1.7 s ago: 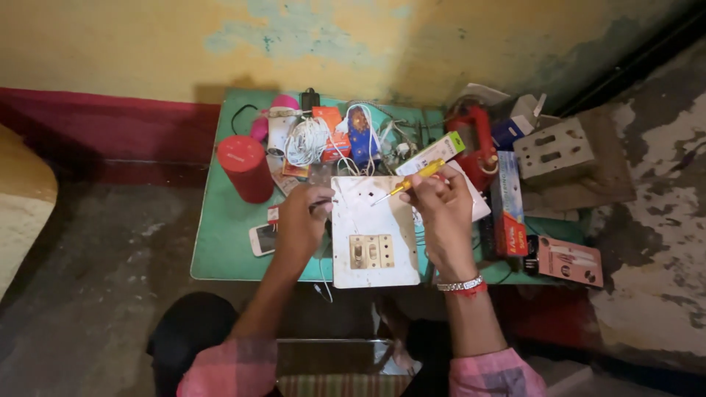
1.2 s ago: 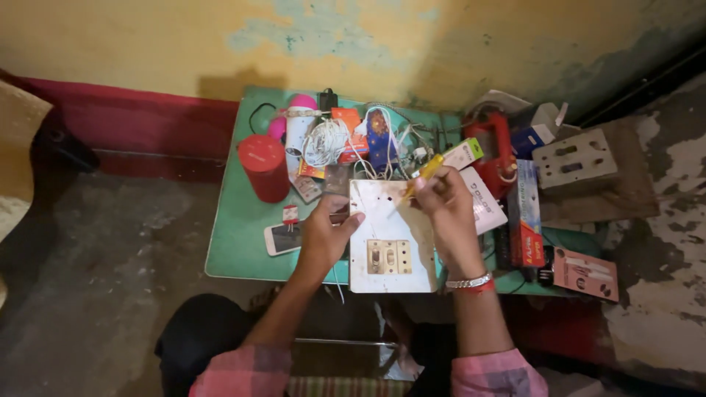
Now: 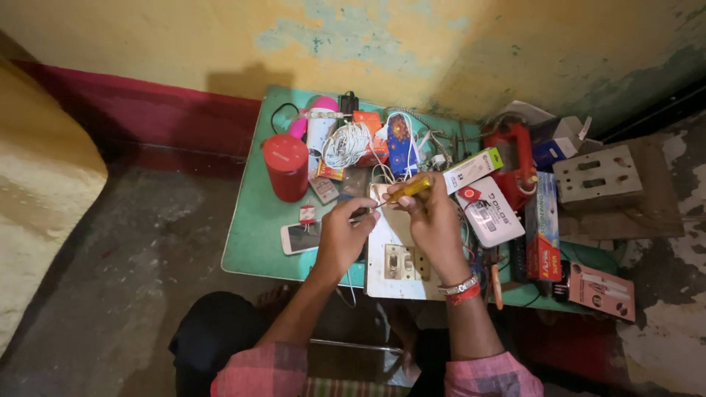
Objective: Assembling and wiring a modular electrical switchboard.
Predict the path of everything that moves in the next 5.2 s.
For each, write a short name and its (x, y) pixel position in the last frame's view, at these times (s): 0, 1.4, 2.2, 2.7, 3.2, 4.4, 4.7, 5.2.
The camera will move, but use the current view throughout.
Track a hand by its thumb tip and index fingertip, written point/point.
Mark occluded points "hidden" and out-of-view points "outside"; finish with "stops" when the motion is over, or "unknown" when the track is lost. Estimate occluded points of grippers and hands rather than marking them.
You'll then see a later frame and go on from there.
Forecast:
yellow-handled screwdriver: (404, 193) (391, 186) (389, 185) (389, 185) (387, 183) (381, 185) (382, 183) (432, 163)
right hand: (402, 197)/(410, 180) (383, 195)/(399, 177) (379, 194)/(395, 180) (376, 193)/(396, 179) (382, 191)/(393, 159) (376, 196)/(388, 161) (370, 194)/(391, 163) (417, 168)/(440, 142)

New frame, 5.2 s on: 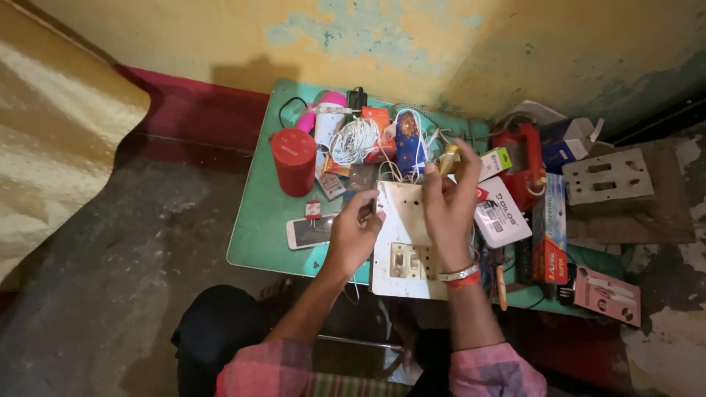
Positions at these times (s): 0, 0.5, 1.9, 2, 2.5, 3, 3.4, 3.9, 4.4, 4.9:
yellow-handled screwdriver: (445, 163) (388, 197) (391, 192) (398, 188) (392, 198) (383, 206) (390, 201) (387, 199) (391, 194) (426, 172)
left hand: (383, 215)/(377, 193) (364, 202)/(363, 185) (390, 301)/(373, 221) (388, 302)/(372, 224) (389, 304)/(371, 222) (391, 304)/(371, 221) (390, 304)/(371, 219) (390, 303)/(370, 217) (389, 303)/(371, 222) (392, 271)/(373, 213)
right hand: (429, 168)/(453, 142) (378, 211)/(387, 198) (386, 202)/(389, 181) (389, 197)/(395, 181) (386, 207)/(388, 190) (389, 217)/(383, 200) (382, 207)/(387, 195) (379, 206)/(387, 197) (383, 205)/(390, 198) (416, 181)/(413, 173)

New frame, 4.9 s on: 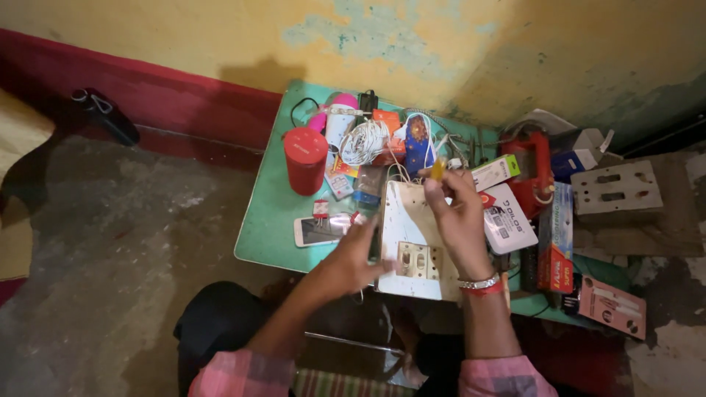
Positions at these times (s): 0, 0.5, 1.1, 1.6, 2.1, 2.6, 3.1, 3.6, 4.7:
yellow-handled screwdriver: (436, 174) (428, 184) (423, 186) (415, 186) (405, 189) stops
left hand: (398, 273)/(380, 214) (394, 224)/(384, 195) (395, 225)/(389, 202) (394, 225)/(388, 202) (393, 223)/(388, 201) (393, 223)/(387, 198) (393, 224)/(383, 198) stops
right hand: (426, 183)/(423, 175) (433, 189)/(454, 162) (428, 191)/(445, 162) (418, 194)/(432, 161) (406, 199)/(412, 169) (414, 191)/(413, 169) (401, 188)/(421, 172) (395, 191)/(412, 172) (411, 183)/(426, 170)

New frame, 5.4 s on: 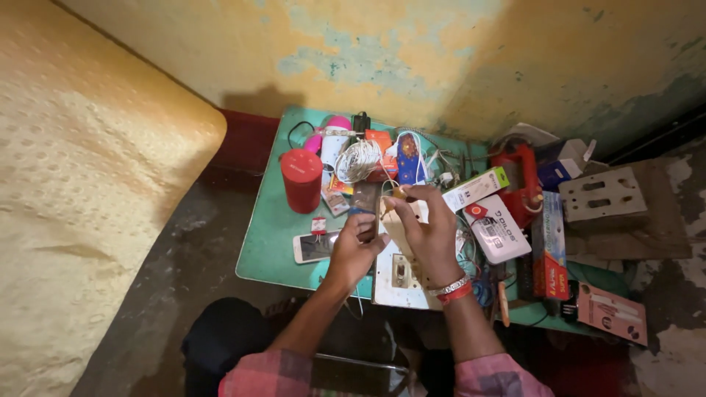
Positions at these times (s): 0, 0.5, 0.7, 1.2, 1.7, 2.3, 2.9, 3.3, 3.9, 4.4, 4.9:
yellow-handled screwdriver: (395, 200) (390, 198) (390, 200) (402, 200) (429, 197) (530, 195) (479, 206) (493, 208) (502, 209) (499, 213) (477, 216)
left hand: (387, 238)/(376, 219) (388, 239)/(377, 221) (387, 238)/(377, 220) (375, 237)/(371, 229) (320, 261)/(323, 260) (325, 266)/(330, 264) (391, 231)/(392, 224) (446, 219)/(453, 209) (440, 222)/(459, 208) (448, 231)/(461, 223) (441, 229)/(457, 219)
right hand: (393, 202)/(406, 189) (387, 208)/(395, 179) (381, 211)/(396, 180) (386, 207)/(410, 181) (415, 201)/(444, 175) (516, 189)/(553, 184) (470, 212)/(474, 201) (484, 214)/(490, 204) (493, 215)/(502, 204) (488, 216)/(496, 205) (469, 224)/(477, 214)

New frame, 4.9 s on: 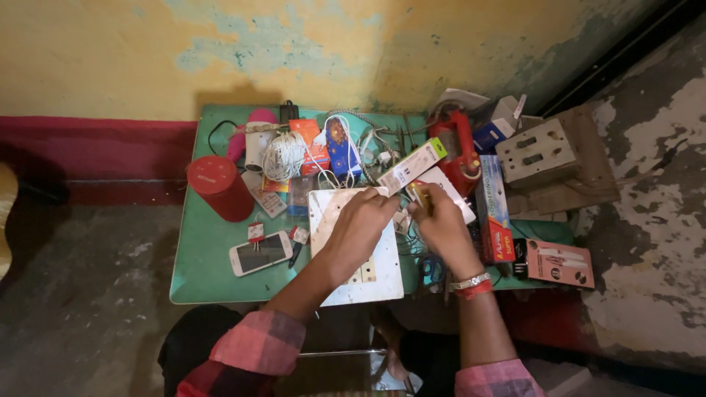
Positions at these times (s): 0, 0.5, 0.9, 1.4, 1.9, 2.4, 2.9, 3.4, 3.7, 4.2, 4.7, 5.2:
yellow-handled screwdriver: (418, 196) (405, 187) (396, 186) (398, 186) (401, 187) (402, 186) (402, 188) (430, 178) (434, 192) (430, 190) (430, 190) (407, 195)
left hand: (379, 219)/(393, 204) (375, 217)/(395, 195) (381, 219)/(398, 198) (385, 219)/(403, 200) (391, 222)/(405, 205) (386, 219)/(403, 203) (381, 216)/(394, 211) (382, 220)/(397, 209) (385, 215)/(394, 209) (387, 215)/(396, 210) (389, 215)/(397, 209) (397, 220)/(399, 208)
right hand: (410, 206)/(418, 194) (397, 197)/(395, 190) (394, 195)/(387, 189) (396, 195)/(389, 189) (397, 196)/(388, 189) (398, 195)/(390, 187) (395, 197)/(391, 187) (420, 182)/(421, 173) (429, 198)/(436, 180) (422, 195)/(432, 179) (423, 192)/(434, 180) (400, 201)/(415, 183)

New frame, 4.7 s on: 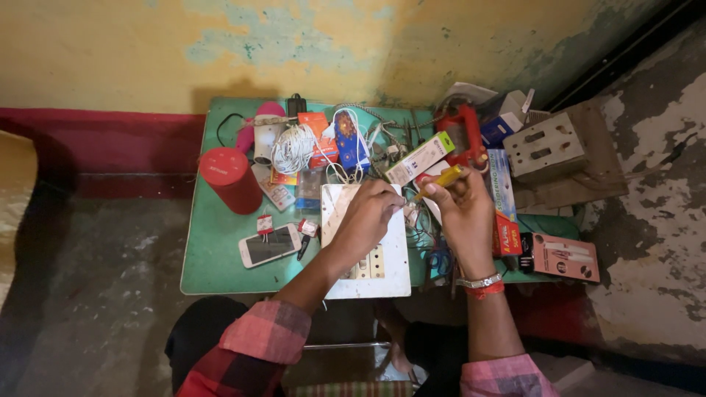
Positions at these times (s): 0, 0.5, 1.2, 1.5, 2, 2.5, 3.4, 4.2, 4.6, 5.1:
yellow-handled screwdriver: (438, 183) (415, 188) (413, 184) (416, 185) (411, 194) (412, 188) stops
right hand: (430, 185)/(442, 174) (407, 195)/(423, 177) (413, 192)/(425, 168) (404, 189)/(430, 177) (415, 191)/(421, 169) (400, 192)/(415, 172) (403, 191)/(415, 164) (407, 189)/(420, 174) (411, 190)/(428, 166) (402, 195)/(428, 168)

